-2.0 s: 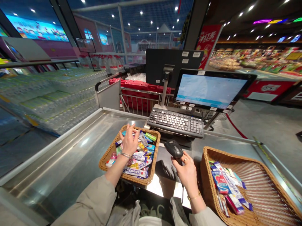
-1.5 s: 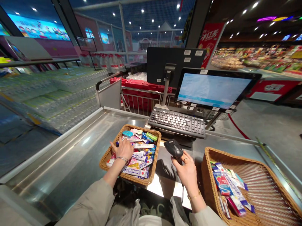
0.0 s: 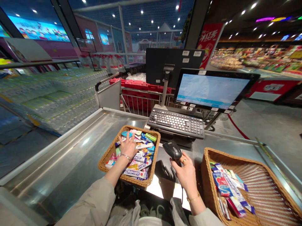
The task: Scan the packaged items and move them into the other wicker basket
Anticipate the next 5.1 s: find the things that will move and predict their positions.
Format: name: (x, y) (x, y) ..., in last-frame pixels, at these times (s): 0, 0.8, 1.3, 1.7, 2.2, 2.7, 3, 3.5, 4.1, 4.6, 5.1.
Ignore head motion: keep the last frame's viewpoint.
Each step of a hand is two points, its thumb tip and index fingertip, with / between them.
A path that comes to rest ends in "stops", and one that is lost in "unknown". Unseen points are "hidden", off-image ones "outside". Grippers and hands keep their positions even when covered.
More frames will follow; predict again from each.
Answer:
black handheld barcode scanner: (173, 150) (171, 150) (171, 149) (172, 150) (174, 152) (173, 152) (172, 152) (177, 153) (183, 157) (186, 159) (186, 159)
white and purple candy stick pack: (144, 146) (142, 146) (142, 144) (139, 143) (148, 149) (142, 156) (142, 157) (149, 145) (167, 141) (174, 142) (175, 141)
left hand: (138, 149)/(136, 147) (135, 147)/(136, 147) (138, 140)/(138, 140) (135, 134)/(134, 135) (147, 148)/(146, 144) (137, 161)/(137, 157) (138, 161)/(139, 159) (143, 148)/(145, 145) (160, 145)/(161, 141) (165, 145)/(167, 141) (167, 144)/(169, 141)
right hand: (172, 160)/(173, 156) (171, 160)/(171, 155) (171, 160)/(171, 156) (172, 161)/(173, 156) (174, 161)/(174, 157) (172, 161)/(173, 157) (171, 162)/(172, 157) (177, 164)/(177, 159) (184, 170)/(183, 163) (187, 173)/(186, 164) (188, 173)/(187, 164)

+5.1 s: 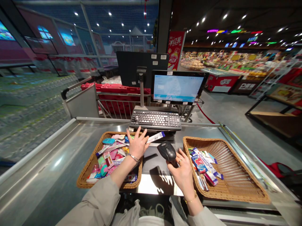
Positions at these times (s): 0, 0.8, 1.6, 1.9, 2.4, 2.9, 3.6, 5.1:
black handheld barcode scanner: (167, 151) (168, 150) (184, 149) (191, 149) (207, 152) (228, 160) (189, 147) (157, 149)
white and purple candy stick pack: (156, 137) (156, 136) (165, 136) (170, 136) (180, 138) (199, 143) (214, 163) (214, 163)
left hand: (150, 142)/(151, 138) (150, 142)/(151, 138) (161, 141)/(162, 137) (167, 141)/(167, 137) (179, 142)/(179, 139) (198, 147)/(197, 142) (165, 138)/(165, 131) (126, 165)/(128, 162)
right hand: (170, 163)/(168, 156) (171, 163)/(170, 155) (184, 160)/(184, 155) (190, 159)/(191, 154) (203, 160)/(205, 157) (221, 166)/(223, 165) (192, 158)/(194, 149) (160, 157)/(161, 150)

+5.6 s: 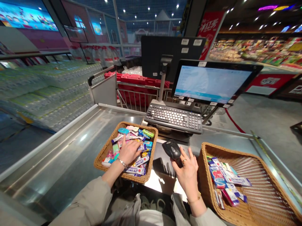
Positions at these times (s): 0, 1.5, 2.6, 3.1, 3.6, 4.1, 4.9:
black handheld barcode scanner: (172, 149) (173, 150) (178, 150) (181, 152) (182, 153) (179, 153) (185, 154)
white and purple candy stick pack: (142, 161) (140, 142) (155, 134) (168, 135) (174, 136) (173, 136) (178, 137)
left hand: (141, 149)/(143, 145) (134, 146)/(135, 142) (147, 138)/(148, 133) (160, 139)/(161, 134) (165, 139)/(166, 134) (165, 139)/(166, 134) (170, 140)/(170, 134)
right hand: (174, 160)/(175, 151) (176, 161)/(177, 153) (180, 161)/(181, 152) (184, 164)/(185, 153) (185, 166)/(186, 154) (182, 165)/(183, 154) (188, 167)/(190, 156)

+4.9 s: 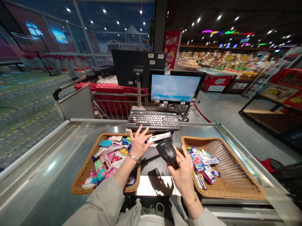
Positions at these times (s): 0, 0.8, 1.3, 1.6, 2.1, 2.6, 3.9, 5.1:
black handheld barcode scanner: (167, 151) (198, 152) (220, 157) (230, 162) (233, 161) (201, 150) (148, 154) (141, 158)
white and purple candy stick pack: (159, 137) (181, 140) (192, 146) (202, 153) (210, 162) stops
left hand: (152, 141)/(152, 136) (174, 143)/(174, 137) (186, 147)/(188, 142) (195, 152)/(199, 148) (199, 151)/(202, 142) (175, 145)/(177, 137) (118, 161)/(118, 152) (118, 183)/(114, 182)
right hand: (171, 162)/(170, 151) (198, 162)/(201, 154) (216, 168)/(220, 161) (227, 172)/(231, 166) (227, 169)/(232, 166) (199, 159)/(202, 152) (150, 164)/(151, 158) (144, 167)/(144, 162)

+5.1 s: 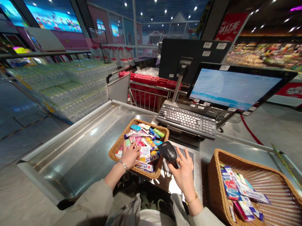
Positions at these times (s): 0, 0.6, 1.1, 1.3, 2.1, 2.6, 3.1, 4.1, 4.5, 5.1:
black handheld barcode scanner: (168, 151) (172, 151) (173, 151) (173, 151) (174, 151) (174, 150) (174, 149) (178, 149) (178, 149) (181, 150)
white and purple candy stick pack: (144, 166) (146, 148) (147, 144) (146, 144) (148, 145) (145, 138) (147, 143) (154, 141) (154, 140) (156, 138)
left hand: (141, 164)/(138, 162) (144, 144)/(141, 146) (142, 144)/(141, 145) (141, 145)/(141, 144) (146, 147)/(146, 143) (147, 141)/(141, 140) (146, 140)/(144, 142) (148, 142)/(149, 139) (149, 143)/(149, 138) (150, 140)/(150, 137)
right hand: (169, 161)/(169, 157) (172, 161)/(173, 157) (173, 161)/(174, 156) (173, 161)/(174, 156) (174, 160)/(175, 156) (174, 160)/(176, 154) (174, 159)/(175, 153) (178, 159)/(179, 154) (178, 159)/(179, 154) (182, 160)/(182, 153)

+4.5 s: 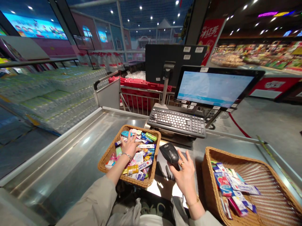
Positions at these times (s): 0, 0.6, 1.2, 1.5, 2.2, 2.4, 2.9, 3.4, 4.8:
black handheld barcode scanner: (169, 153) (172, 154) (180, 156) (184, 158) (187, 160) (187, 160) (190, 161) (217, 170) (279, 197)
white and purple candy stick pack: (146, 146) (147, 143) (163, 137) (170, 138) (174, 137) (175, 137) (177, 139) (198, 146) (235, 185)
left hand: (141, 149)/(141, 144) (142, 146)/(141, 143) (155, 140)/(154, 136) (161, 139)/(160, 136) (164, 137)/(165, 135) (164, 137)/(165, 135) (167, 139)/(168, 136) (186, 145)/(186, 140) (209, 155)/(215, 145)
right hand: (170, 163)/(171, 158) (173, 165)/(173, 157) (182, 169)/(182, 159) (186, 170)/(187, 160) (189, 173)/(190, 161) (189, 173)/(189, 162) (192, 175)/(192, 164) (214, 182)/(218, 174) (267, 201)/(269, 201)

